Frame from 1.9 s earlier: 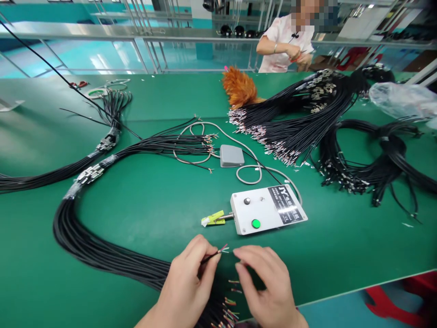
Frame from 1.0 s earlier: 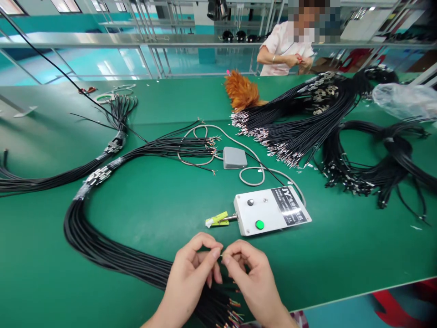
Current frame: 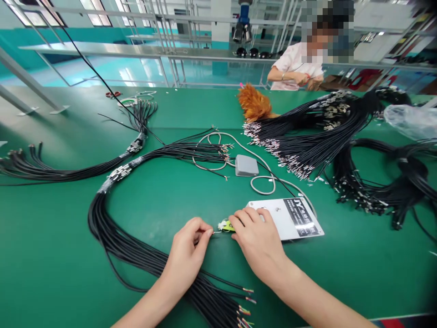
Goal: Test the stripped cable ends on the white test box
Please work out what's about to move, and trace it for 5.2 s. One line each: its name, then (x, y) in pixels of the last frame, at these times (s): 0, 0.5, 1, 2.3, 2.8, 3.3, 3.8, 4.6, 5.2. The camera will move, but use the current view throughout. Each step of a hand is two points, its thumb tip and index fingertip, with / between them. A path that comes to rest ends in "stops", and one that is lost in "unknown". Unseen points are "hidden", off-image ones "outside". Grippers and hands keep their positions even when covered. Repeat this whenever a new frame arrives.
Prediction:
black cable with stripped ends: (126, 284) (126, 280) (128, 278) hidden hidden (159, 199) stops
black cable with stripped ends: hidden hidden hidden hidden hidden (216, 280) (232, 274) (228, 265) (231, 266)
right hand: (236, 225)/(231, 222) (235, 223)/(236, 229) (258, 226)/(255, 220) unknown

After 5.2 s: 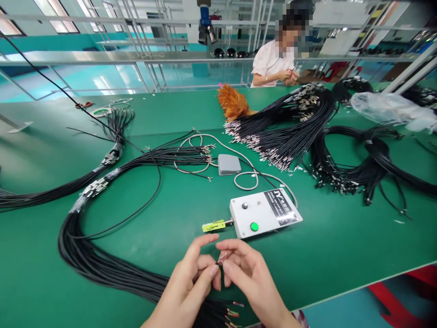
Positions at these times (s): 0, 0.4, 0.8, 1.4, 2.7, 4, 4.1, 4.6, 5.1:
black cable with stripped ends: (213, 268) (210, 267) (208, 261) (213, 269) (132, 234) (136, 230) (136, 230) (130, 232) (127, 250)
left hand: (217, 260)/(218, 239) (215, 258)/(215, 240) (212, 254)/(211, 237) (229, 271)/(235, 260) (195, 241)/(197, 254) (198, 227)/(200, 238) (198, 228)/(200, 238) (190, 244)/(192, 252) (207, 273)/(205, 267)
right hand: (223, 263)/(217, 249) (219, 255)/(219, 263) (229, 256)/(224, 255) (220, 265)/(221, 272) (222, 226)/(223, 233) (270, 244)/(262, 249) (267, 246)/(260, 253) (262, 248)/(256, 251) (212, 265)/(208, 271)

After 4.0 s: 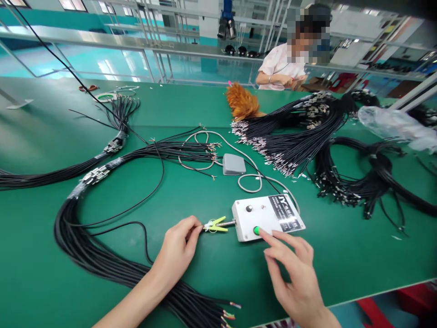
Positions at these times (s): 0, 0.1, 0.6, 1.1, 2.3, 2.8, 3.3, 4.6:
black cable with stripped ends: (139, 223) (138, 223) (134, 224) (130, 243) (135, 244) (141, 156) (160, 209) (160, 209)
black cable with stripped ends: hidden hidden hidden hidden hidden hidden (217, 289) (216, 270)
left hand: (201, 226)/(202, 236) (200, 227)/(201, 237) (193, 242)/(194, 250) (208, 273)/(206, 267) (197, 259)/(192, 270) (153, 170)/(138, 158) (206, 287)/(210, 300) (223, 266)/(227, 283)
right hand: (273, 250)/(265, 253) (269, 251)/(263, 257) (265, 252)/(259, 255) (215, 266)/(210, 272) (241, 264)/(236, 269) (241, 261)/(238, 264) (240, 261)/(237, 264) (237, 264)/(230, 273)

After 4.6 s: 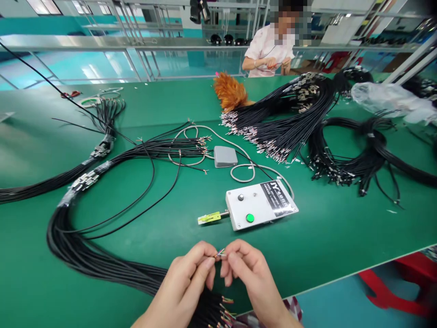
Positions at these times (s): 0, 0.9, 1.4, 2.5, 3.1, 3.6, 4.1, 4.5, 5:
black cable with stripped ends: (208, 261) (200, 263) (121, 300) (89, 297) (92, 294) (95, 293) (75, 299) (146, 186) (145, 211)
left hand: (215, 257)/(220, 272) (214, 250)/(213, 259) (208, 255)/(209, 267) (193, 222)/(190, 229) (197, 219)/(195, 226) (197, 218)/(195, 225) (186, 222)/(184, 223) (102, 141)/(68, 125) (200, 314)/(214, 315)
right hand: (227, 252)/(223, 262) (219, 259)/(219, 267) (211, 261)/(215, 263) (214, 221)/(215, 216) (218, 215)/(217, 221) (264, 230)/(259, 229) (255, 237)/(251, 239) (251, 262)/(241, 263) (246, 262)/(236, 259)

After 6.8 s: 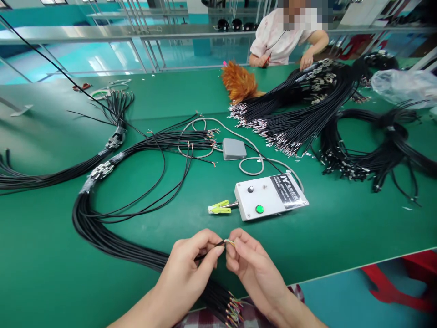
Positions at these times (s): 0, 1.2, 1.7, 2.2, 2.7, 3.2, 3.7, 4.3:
black cable with stripped ends: (203, 254) (215, 250) (210, 250) (143, 240) (132, 268) (123, 255) (123, 254) (125, 259)
left hand: (222, 245)/(224, 257) (221, 249)/(226, 266) (228, 248)/(231, 246) (218, 239)/(219, 253) (202, 233)/(207, 244) (203, 210)/(205, 218) (205, 209)/(206, 218) (199, 210)/(199, 218)
right hand: (235, 237)/(232, 242) (229, 247)/(232, 256) (221, 244)/(225, 252) (227, 240)/(226, 245) (219, 229)/(220, 228) (227, 205)/(227, 211) (228, 212)/(227, 202) (262, 222)/(262, 229)

